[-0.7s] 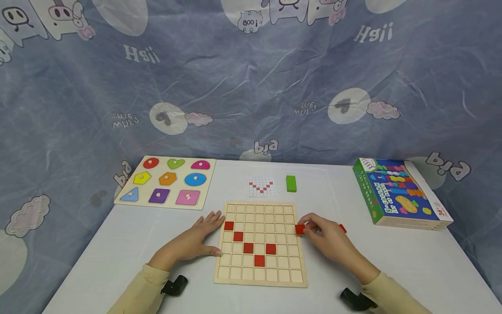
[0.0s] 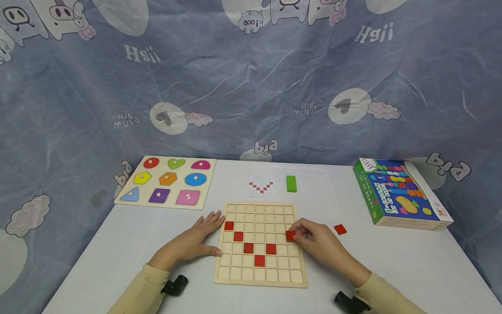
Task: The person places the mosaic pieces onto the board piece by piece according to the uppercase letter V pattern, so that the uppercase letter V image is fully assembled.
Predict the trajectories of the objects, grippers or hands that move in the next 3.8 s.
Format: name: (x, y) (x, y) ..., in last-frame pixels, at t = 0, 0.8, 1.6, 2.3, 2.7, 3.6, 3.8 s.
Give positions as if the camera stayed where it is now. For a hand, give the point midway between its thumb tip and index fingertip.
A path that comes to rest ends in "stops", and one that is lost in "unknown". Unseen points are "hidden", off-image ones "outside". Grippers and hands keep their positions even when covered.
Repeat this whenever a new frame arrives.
red square mosaic tile: (291, 236) (284, 238) stops
right hand: (297, 236) (289, 238) (288, 239) (287, 239) (287, 239) (292, 239) (298, 238)

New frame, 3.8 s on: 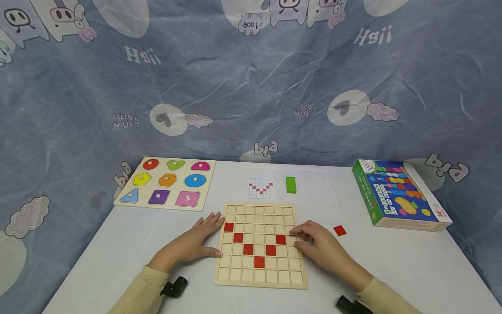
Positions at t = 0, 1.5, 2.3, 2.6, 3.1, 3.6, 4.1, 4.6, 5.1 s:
red square mosaic tile: (340, 230) (340, 230) (331, 232) (323, 233) (317, 235) (316, 236) (314, 237) (309, 234) (300, 230)
right hand: (298, 239) (344, 231) (335, 234) (327, 235) (322, 236) (320, 238) (319, 236) (314, 233) (307, 229)

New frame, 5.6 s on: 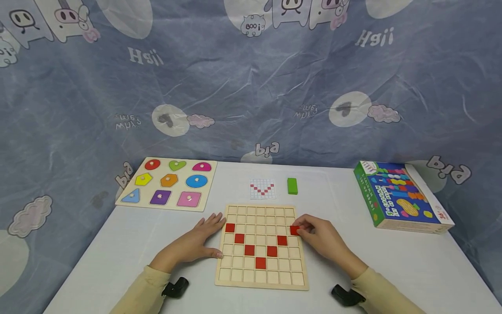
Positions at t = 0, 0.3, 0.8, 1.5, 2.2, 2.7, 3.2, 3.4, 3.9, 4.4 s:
right hand: (302, 230) (300, 230) (298, 231) (297, 232) (297, 232) (293, 239) (286, 247) (284, 249) (278, 252) unknown

